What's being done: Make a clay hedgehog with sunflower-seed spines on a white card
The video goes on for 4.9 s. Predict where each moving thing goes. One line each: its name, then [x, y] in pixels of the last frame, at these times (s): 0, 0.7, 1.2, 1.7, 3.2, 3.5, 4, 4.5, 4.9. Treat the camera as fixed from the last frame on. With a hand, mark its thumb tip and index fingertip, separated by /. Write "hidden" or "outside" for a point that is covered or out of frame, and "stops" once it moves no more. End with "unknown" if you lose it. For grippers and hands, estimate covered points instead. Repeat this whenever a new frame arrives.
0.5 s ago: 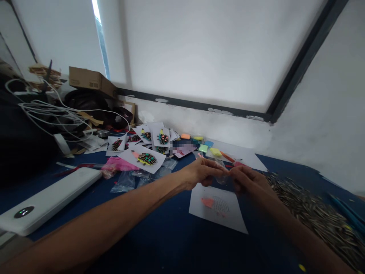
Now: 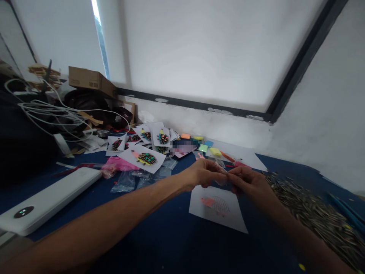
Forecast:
small clear plastic clay bag: [221, 178] [222, 177] [219, 172] [223, 164] [224, 161] [224, 161] [231, 169] [232, 165] [219, 161]
left hand: [230, 178]/[226, 178] [228, 174]/[227, 175] [227, 179]/[219, 173] [217, 168]/[222, 163] [220, 165]/[215, 160] [221, 162]/[215, 159] [226, 175]/[223, 171] [224, 175]/[221, 172] [227, 170]/[219, 166]
right hand: [226, 173]/[228, 180] [227, 170]/[229, 177] [229, 169]/[232, 175] [232, 169]/[234, 168] [231, 169]/[232, 172] [227, 170]/[232, 187] [225, 172]/[233, 188] [228, 169]/[237, 189] [225, 172]/[227, 184]

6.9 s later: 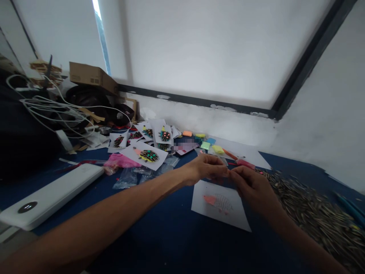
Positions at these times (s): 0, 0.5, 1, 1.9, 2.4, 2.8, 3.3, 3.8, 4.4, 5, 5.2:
small clear plastic clay bag: [222, 175] [223, 174] [224, 177] [226, 181] [217, 177] [223, 175] [216, 176] [218, 177] [217, 181] [216, 176] [217, 179]
left hand: [231, 170]/[226, 174] [235, 167]/[225, 176] [235, 166]/[228, 179] [234, 176]/[227, 177] [229, 168]/[226, 167] [232, 176]/[230, 168] [229, 171]/[230, 171] [229, 169]/[225, 172] [235, 172]/[228, 174] [229, 162]/[223, 174] [232, 167]/[221, 176]
right hand: [229, 173]/[229, 180] [228, 174]/[228, 182] [225, 174]/[228, 184] [236, 181]/[233, 181] [228, 175]/[226, 178] [229, 176]/[229, 180] [228, 176]/[227, 180] [227, 178]/[227, 181] [229, 179]/[229, 184] [231, 173]/[229, 182] [224, 178]/[226, 184]

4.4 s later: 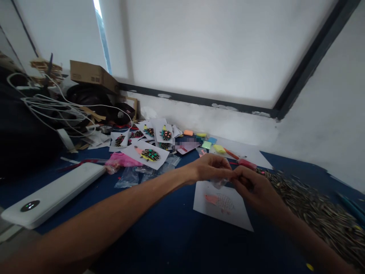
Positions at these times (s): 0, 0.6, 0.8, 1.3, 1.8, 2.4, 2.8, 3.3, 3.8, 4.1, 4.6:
small clear plastic clay bag: [220, 181] [219, 176] [219, 179] [218, 180] [221, 164] [218, 184] [209, 190] [153, 193] [148, 197] [156, 182] [156, 182]
orange-brown clay lump: hidden hidden hidden hidden hidden [229, 179] [224, 186] [231, 185] [235, 177] hidden hidden
left hand: [238, 172]/[231, 174] [231, 162]/[225, 174] [235, 167]/[223, 176] [228, 156]/[224, 177] [225, 169]/[220, 174] [236, 178]/[220, 184] [224, 185]/[216, 190] [179, 185]/[180, 181] [183, 184]/[174, 185] [201, 180]/[199, 180] [209, 167]/[216, 164]
right hand: [231, 179]/[232, 184] [234, 173]/[232, 182] [227, 178]/[228, 184] [231, 174]/[232, 184] [237, 175]/[235, 178] [226, 181]/[222, 181] [223, 183]/[226, 192] [224, 183]/[230, 186] [229, 175]/[237, 187] [236, 175]/[249, 179] [235, 174]/[235, 173]

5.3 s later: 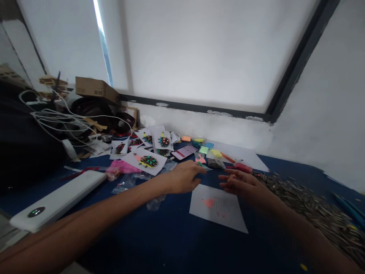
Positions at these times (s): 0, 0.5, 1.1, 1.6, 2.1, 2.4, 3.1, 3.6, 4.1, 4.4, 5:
orange-brown clay lump: hidden hidden hidden [221, 191] [220, 189] [218, 190] [215, 197] [217, 194] [220, 197] [219, 199] [218, 194]
left hand: [199, 180]/[206, 174] [189, 170]/[193, 171] [207, 179]/[209, 181] [226, 194]/[223, 195] [225, 194]/[222, 191] [223, 198]/[222, 188] [225, 208]/[222, 188] [224, 201]/[221, 190] [209, 203]/[215, 188] [207, 210]/[216, 191] [218, 203]/[219, 189]
right hand: [226, 178]/[224, 172] [220, 181]/[220, 186] [221, 191]/[219, 195] [223, 192]/[221, 193] [222, 192]/[219, 196] [222, 193]/[219, 196] [219, 195]/[219, 202] [221, 192]/[220, 196] [222, 192]/[222, 199] [220, 194]/[218, 202] [220, 187]/[221, 194]

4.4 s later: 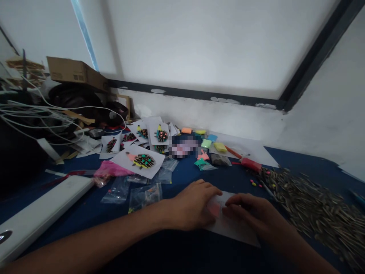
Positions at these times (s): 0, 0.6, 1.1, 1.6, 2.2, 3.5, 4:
left hand: [212, 221]/[222, 196] [227, 215]/[226, 195] [233, 220]/[223, 221] [240, 224]/[228, 212] [235, 219]/[223, 218] [233, 200]/[234, 205] [240, 205]/[232, 208]
right hand: [228, 204]/[225, 210] [229, 196]/[229, 202] [226, 207]/[226, 210] [229, 200]/[229, 208] [233, 197]/[233, 212] [233, 200]/[229, 212] [232, 201]/[227, 201]

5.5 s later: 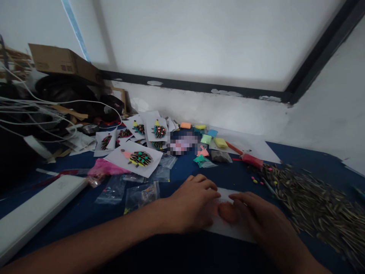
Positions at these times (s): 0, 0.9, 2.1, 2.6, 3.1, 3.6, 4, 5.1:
left hand: [210, 224]/[221, 200] [212, 224]/[220, 199] [212, 222]/[219, 199] [212, 223]/[220, 200] [212, 223]/[220, 202] [214, 231]/[221, 202] [214, 234]/[223, 201] [213, 234]/[222, 203]
right hand: [234, 201]/[227, 203] [235, 217]/[222, 208] [228, 233]/[219, 207] [244, 223]/[228, 206] [244, 231]/[223, 213] [248, 231]/[231, 213] [243, 228]/[231, 208] [228, 217]/[220, 203]

